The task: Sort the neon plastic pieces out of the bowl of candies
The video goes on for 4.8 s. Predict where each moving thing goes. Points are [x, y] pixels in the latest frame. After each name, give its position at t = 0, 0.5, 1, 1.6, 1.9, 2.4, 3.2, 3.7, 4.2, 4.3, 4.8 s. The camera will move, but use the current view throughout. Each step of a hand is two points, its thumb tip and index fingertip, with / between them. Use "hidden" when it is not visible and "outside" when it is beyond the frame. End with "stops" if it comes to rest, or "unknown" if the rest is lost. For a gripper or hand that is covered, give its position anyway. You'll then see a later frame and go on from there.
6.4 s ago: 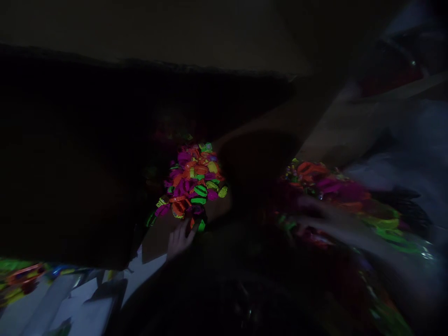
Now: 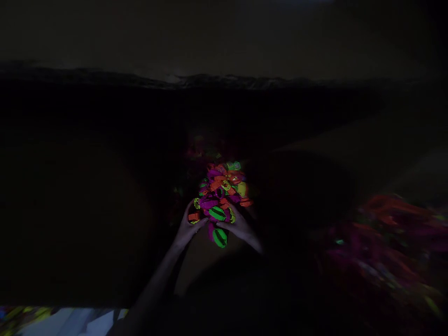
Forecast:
large handful of neon plastic pieces: [212, 209] [211, 210] [206, 205] [234, 251] hidden hidden hidden hidden hidden hidden hidden
left hand: [208, 217]/[198, 199] [207, 212]/[203, 201] [204, 206]/[202, 195] [244, 300]/[218, 226] unknown
right hand: [218, 221]/[219, 205] [217, 215]/[216, 203] [210, 213]/[210, 198] [250, 319]/[243, 243] unknown

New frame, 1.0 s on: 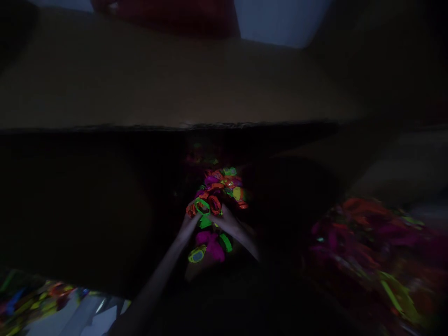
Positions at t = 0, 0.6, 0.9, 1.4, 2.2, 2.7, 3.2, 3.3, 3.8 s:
large handful of neon plastic pieces: [204, 208] [226, 242] outside hidden hidden hidden hidden hidden hidden
left hand: [202, 209]/[200, 199] [230, 272]/[214, 222] unknown
right hand: [207, 215]/[207, 201] [235, 288]/[232, 235] unknown

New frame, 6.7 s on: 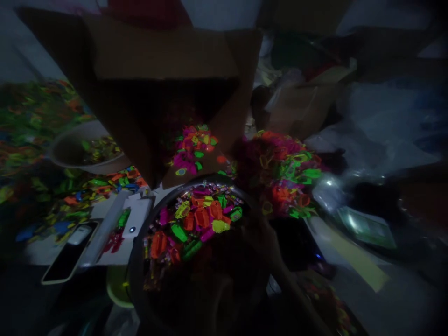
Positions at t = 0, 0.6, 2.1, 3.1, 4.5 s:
magenta plastic shell: hidden [227, 268] [210, 268] [211, 269] [209, 281]
bunch of small wrapped candies: hidden hidden [232, 270] [229, 274] [230, 283]
right hand: [246, 225]/[247, 219] [259, 229]/[261, 223] [238, 263]/[232, 259] [235, 259]/[228, 258] [229, 291]/[223, 280]

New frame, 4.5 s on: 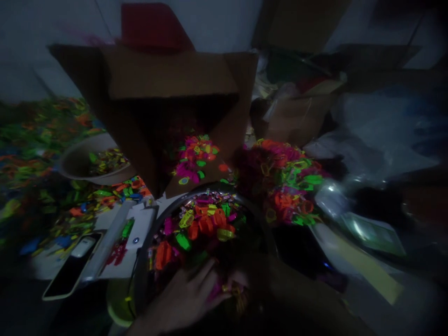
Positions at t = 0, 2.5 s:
left hand: [223, 294]/[218, 269] [235, 287]/[243, 282]
right hand: [237, 302]/[230, 290] [264, 221]/[267, 217]

